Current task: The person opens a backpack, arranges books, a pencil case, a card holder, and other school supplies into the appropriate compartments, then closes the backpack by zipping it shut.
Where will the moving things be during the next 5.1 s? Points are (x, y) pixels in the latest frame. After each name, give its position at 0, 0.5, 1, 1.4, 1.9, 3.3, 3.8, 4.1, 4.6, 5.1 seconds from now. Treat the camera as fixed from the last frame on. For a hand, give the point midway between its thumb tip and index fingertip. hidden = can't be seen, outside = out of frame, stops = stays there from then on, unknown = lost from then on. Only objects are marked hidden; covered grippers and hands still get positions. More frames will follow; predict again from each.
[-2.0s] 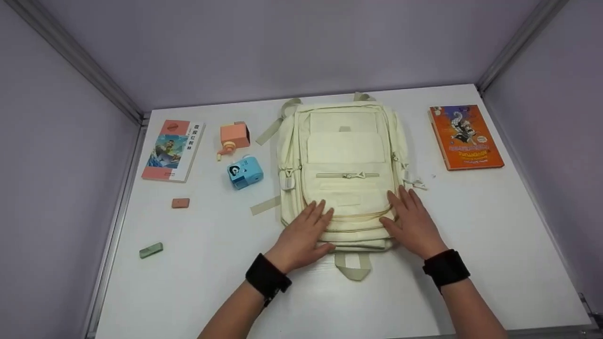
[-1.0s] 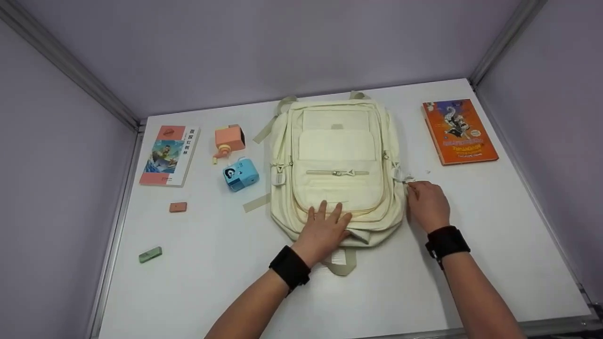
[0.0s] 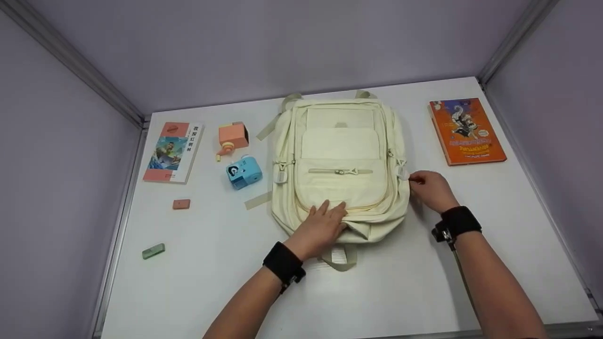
left hand: (345, 213) (347, 218) (356, 224) (355, 222) (361, 223) (397, 212) (397, 212) unknown
right hand: (407, 179) (408, 179) (409, 185) (410, 189) (410, 193) (410, 203) (410, 211) (410, 214) (408, 223) (406, 226)

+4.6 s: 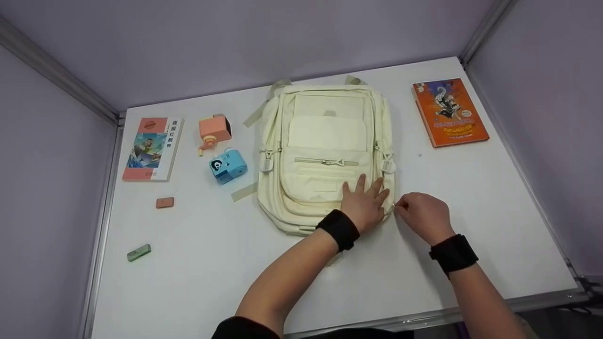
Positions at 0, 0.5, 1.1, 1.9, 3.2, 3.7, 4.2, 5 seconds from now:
left hand: (385, 197) (384, 203) (370, 204) (367, 198) (344, 202) (352, 193) (352, 193) (320, 207)
right hand: (397, 207) (395, 210) (395, 201) (389, 209) (382, 210) (375, 211) (361, 213) (352, 212)

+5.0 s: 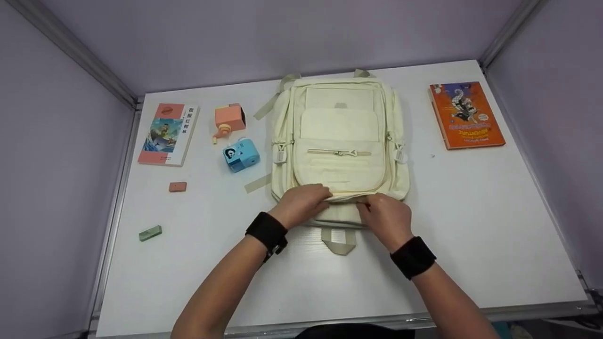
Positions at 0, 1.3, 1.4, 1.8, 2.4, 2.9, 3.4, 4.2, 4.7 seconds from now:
left hand: (330, 200) (335, 191) (335, 190) (336, 193) (321, 216) (327, 211) (322, 207) (313, 206) (306, 207)
right hand: (361, 207) (341, 208) (339, 208) (332, 208) (333, 212) (329, 210) (332, 196) (335, 198) (337, 200)

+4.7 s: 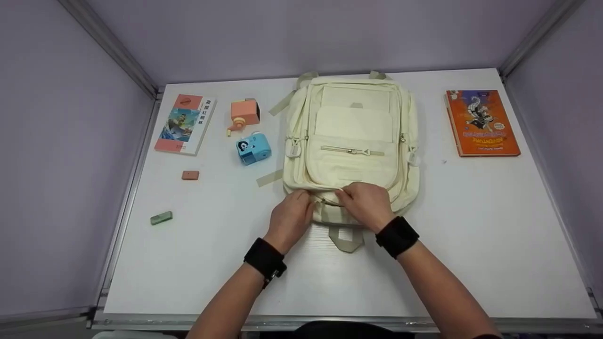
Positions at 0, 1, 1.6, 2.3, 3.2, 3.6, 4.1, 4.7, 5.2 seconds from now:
left hand: (313, 203) (307, 205) (299, 201) (298, 198) (293, 197) (285, 190) (285, 180) (285, 184) (284, 178)
right hand: (345, 198) (316, 193) (324, 192) (322, 195) (314, 194) (316, 195) (317, 197) (310, 196) (314, 199)

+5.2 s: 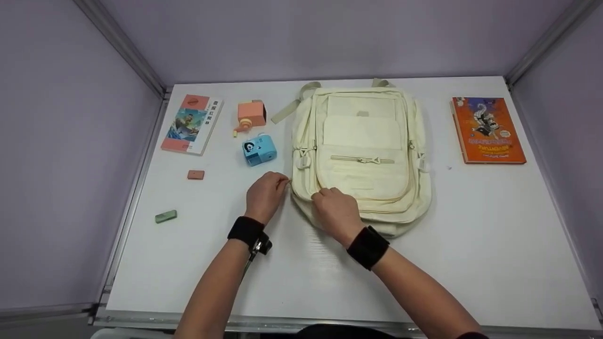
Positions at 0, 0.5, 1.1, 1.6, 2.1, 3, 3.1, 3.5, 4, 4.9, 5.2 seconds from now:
left hand: (290, 180) (289, 164) (291, 157) (306, 176) (328, 199) (325, 184) (328, 186) (336, 175) (340, 169) (346, 164) (346, 167)
right hand: (319, 202) (318, 201) (319, 201) (318, 200) (330, 202) (414, 186) (414, 182) (413, 168) (418, 162) (429, 161) (463, 153)

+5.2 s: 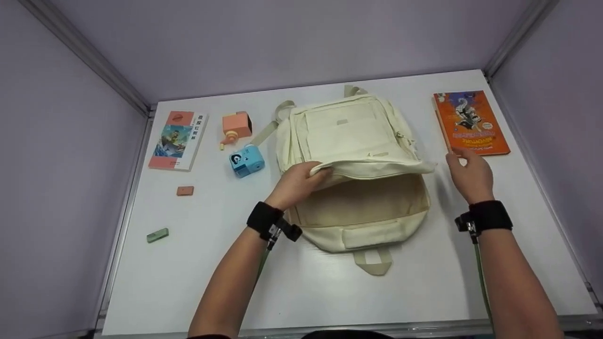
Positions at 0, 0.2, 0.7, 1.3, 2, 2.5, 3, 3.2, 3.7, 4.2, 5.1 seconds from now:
orange book: (470, 123) (470, 123) (469, 125) (464, 149) (463, 146) (464, 153) (466, 150) (458, 146) stops
right hand: (447, 149) (451, 147) (446, 153) (437, 176) (450, 166) (469, 166) (434, 160) (444, 166) (460, 165) (474, 167) (481, 158)

